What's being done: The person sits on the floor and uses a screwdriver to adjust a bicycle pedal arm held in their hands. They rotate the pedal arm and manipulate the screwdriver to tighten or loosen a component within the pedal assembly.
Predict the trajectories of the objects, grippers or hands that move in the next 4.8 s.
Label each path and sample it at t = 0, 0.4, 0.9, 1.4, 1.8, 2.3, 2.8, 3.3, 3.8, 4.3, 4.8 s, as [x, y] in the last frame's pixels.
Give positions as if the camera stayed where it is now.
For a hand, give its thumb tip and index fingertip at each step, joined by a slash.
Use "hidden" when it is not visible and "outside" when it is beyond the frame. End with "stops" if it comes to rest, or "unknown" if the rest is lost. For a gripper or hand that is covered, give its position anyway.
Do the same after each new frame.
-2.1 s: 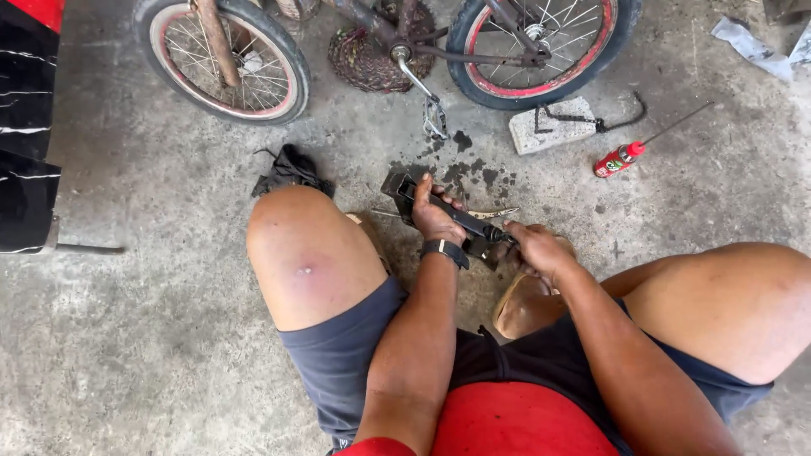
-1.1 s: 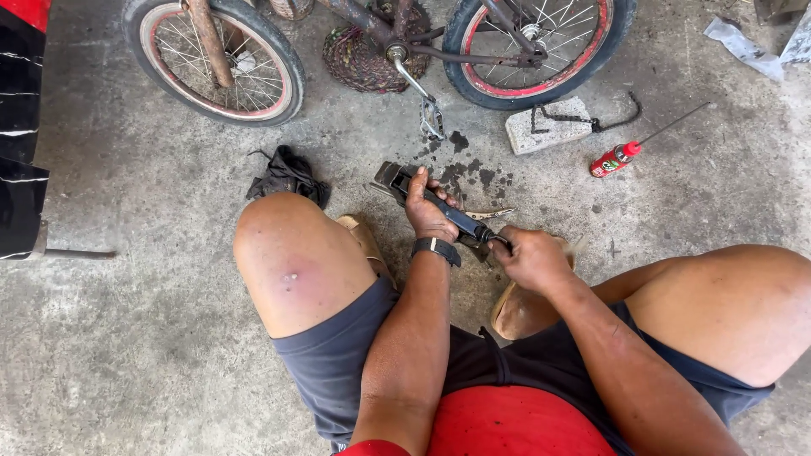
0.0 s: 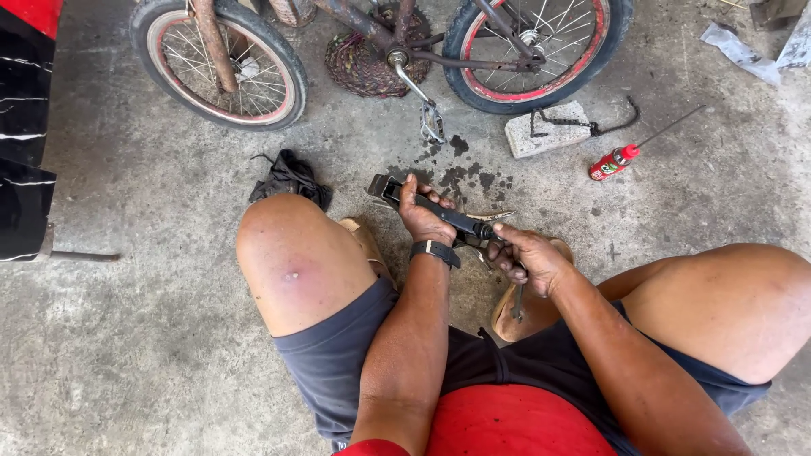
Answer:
black metal scissor jack: [436, 210] [438, 211] [437, 212] [436, 213] [439, 214] [437, 213] [437, 215] [438, 221] [438, 217] [438, 201] [431, 191]
silver wrench: [518, 291] [575, 245] [520, 292] [520, 292] [520, 293] [520, 293] hidden hidden hidden hidden hidden
left hand: [407, 175]/[424, 190] [426, 170]/[436, 188] [410, 174]/[424, 191] [420, 175]/[430, 193] [416, 176]/[427, 193] [412, 174]/[424, 192] [419, 172]/[429, 190] [420, 178]/[428, 195] [419, 176]/[428, 193] [421, 157]/[430, 176] [406, 149]/[422, 166]
right hand: [494, 225]/[489, 252] [500, 259]/[507, 258] [498, 219]/[486, 246] [494, 247]/[497, 243] [489, 224]/[487, 249] [496, 217]/[489, 242] [487, 240]/[496, 250] [490, 252]/[492, 253] [492, 250]/[497, 243] [493, 223]/[504, 249] [505, 206]/[489, 243]

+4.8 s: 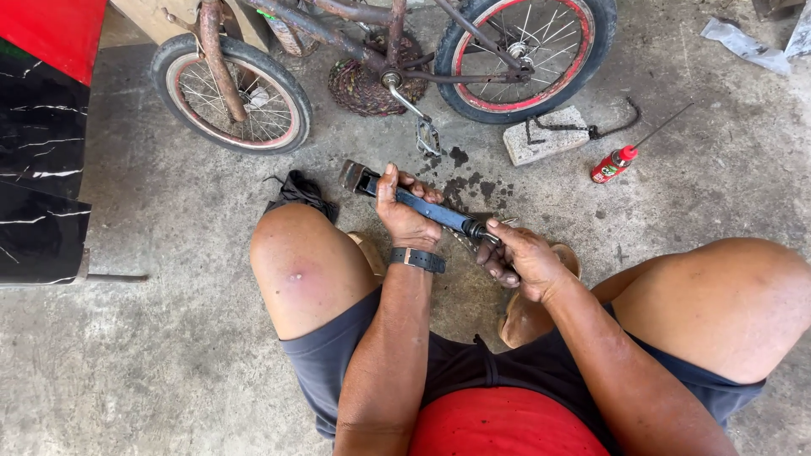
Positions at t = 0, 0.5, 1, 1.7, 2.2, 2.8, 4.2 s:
black metal scissor jack: [418, 205] [419, 135] [409, 92] [385, 84] [368, 106] [365, 112] [365, 119]
silver wrench: hidden [593, 206] [476, 236] [475, 237] hidden hidden hidden
left hand: [392, 167]/[409, 183] [421, 88]/[429, 110] [403, 44]/[421, 72] [371, 24]/[404, 58] [340, 56]/[367, 77] [343, 63]/[368, 84] [343, 73]/[368, 88]
right hand: [490, 216]/[478, 252] [498, 214]/[504, 219] [498, 164]/[483, 198] [479, 179]/[478, 205] [480, 154]/[458, 197] [465, 178]/[463, 209] [463, 184]/[458, 215]

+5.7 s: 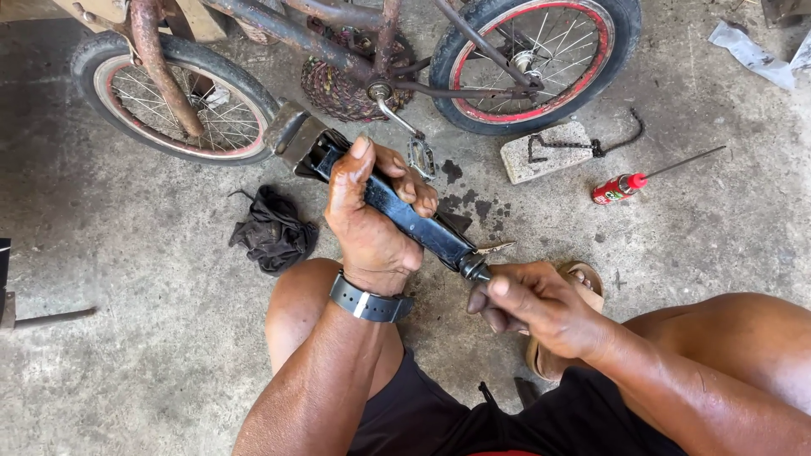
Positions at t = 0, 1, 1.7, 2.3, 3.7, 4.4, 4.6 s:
black metal scissor jack: [387, 203] [395, 202] [393, 204] [407, 205] [408, 198] [425, 199] [425, 201]
left hand: [365, 150]/[393, 173] [381, 150]/[408, 177] [377, 150]/[406, 178] [400, 158]/[421, 182] [397, 144]/[415, 172] [451, 157]/[450, 177] [438, 148]/[443, 173]
right hand: [497, 280]/[476, 313] [476, 310]/[492, 320] [493, 282]/[491, 313] [483, 276]/[501, 302] [479, 279]/[481, 312] [465, 298]/[486, 304] [466, 296]/[484, 311]

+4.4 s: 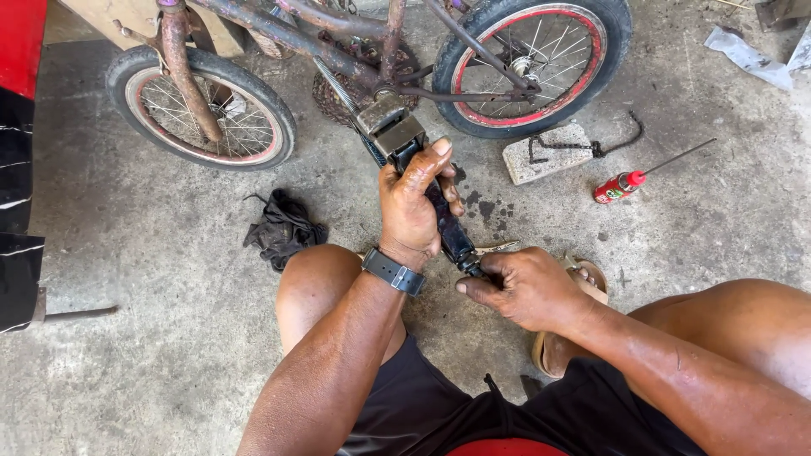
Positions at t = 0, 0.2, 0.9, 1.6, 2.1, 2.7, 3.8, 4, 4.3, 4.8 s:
black metal scissor jack: [424, 187] [424, 189] [417, 189] [423, 189] [425, 188] [427, 197] [438, 206] [439, 208] [442, 210] [439, 197]
left hand: [446, 147]/[446, 165] [434, 138]/[440, 162] [416, 137]/[429, 163] [449, 141]/[453, 157] [443, 141]/[445, 156] [428, 139]/[433, 163] [456, 146]/[457, 163] [458, 147]/[457, 163] [464, 152]/[463, 168] [455, 144]/[455, 158]
right hand: [463, 281]/[483, 287] [465, 280]/[482, 295] [465, 273]/[473, 301] [466, 277]/[479, 295] [465, 281]/[482, 295] [467, 271]/[484, 295] [463, 266]/[485, 283] [462, 268]/[484, 284] [461, 272]/[483, 288] [469, 261]/[480, 283]

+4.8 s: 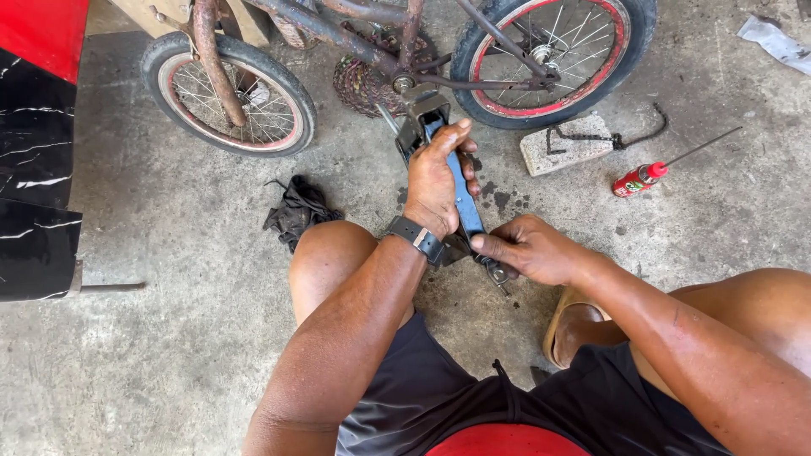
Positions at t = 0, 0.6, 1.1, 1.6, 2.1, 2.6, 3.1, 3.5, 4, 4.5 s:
black metal scissor jack: [451, 177] [425, 159] [430, 159] [424, 159] [425, 162] [423, 162] [430, 168] [423, 169] [431, 164] [424, 161]
silver wrench: hidden hidden [613, 212] [604, 212] [595, 213] [565, 243] [535, 274] [511, 299] [511, 307] [585, 228]
left hand: [468, 123]/[468, 137] [420, 106]/[435, 128] [445, 109]/[449, 125] [418, 113]/[427, 116] [434, 112]/[439, 131] [418, 110]/[425, 126] [423, 107]/[437, 135] [411, 105]/[424, 131] [426, 106]/[440, 133] [437, 112]/[440, 132]
right hand: [479, 241]/[490, 265] [482, 230]/[482, 269] [502, 241]/[515, 241] [491, 230]/[493, 258] [489, 245]/[501, 245] [490, 237]/[489, 262] [493, 254]/[489, 276] [492, 227]/[478, 265] [482, 262]/[490, 277] [481, 256]/[498, 257]

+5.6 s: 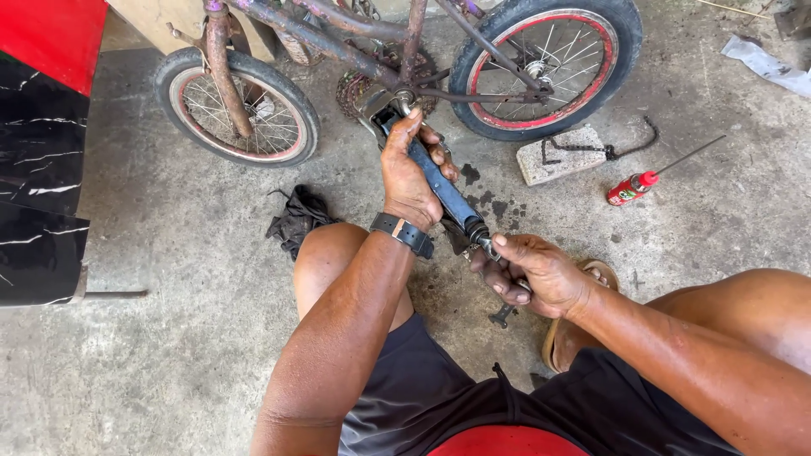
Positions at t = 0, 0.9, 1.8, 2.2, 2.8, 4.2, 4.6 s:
silver wrench: [507, 308] [503, 312] [521, 303] [528, 300] [523, 299] [531, 297] hidden
left hand: [416, 112]/[431, 136] [422, 112]/[440, 137] [413, 107]/[430, 134] [420, 106]/[437, 132] [408, 108]/[424, 134] [417, 107]/[429, 131] [452, 113]/[454, 134]
right hand: [496, 236]/[483, 268] [497, 241]/[486, 277] [494, 247]/[505, 255] [502, 236]/[497, 262] [502, 225]/[483, 257] [502, 226]/[491, 252] [495, 256]/[504, 255]

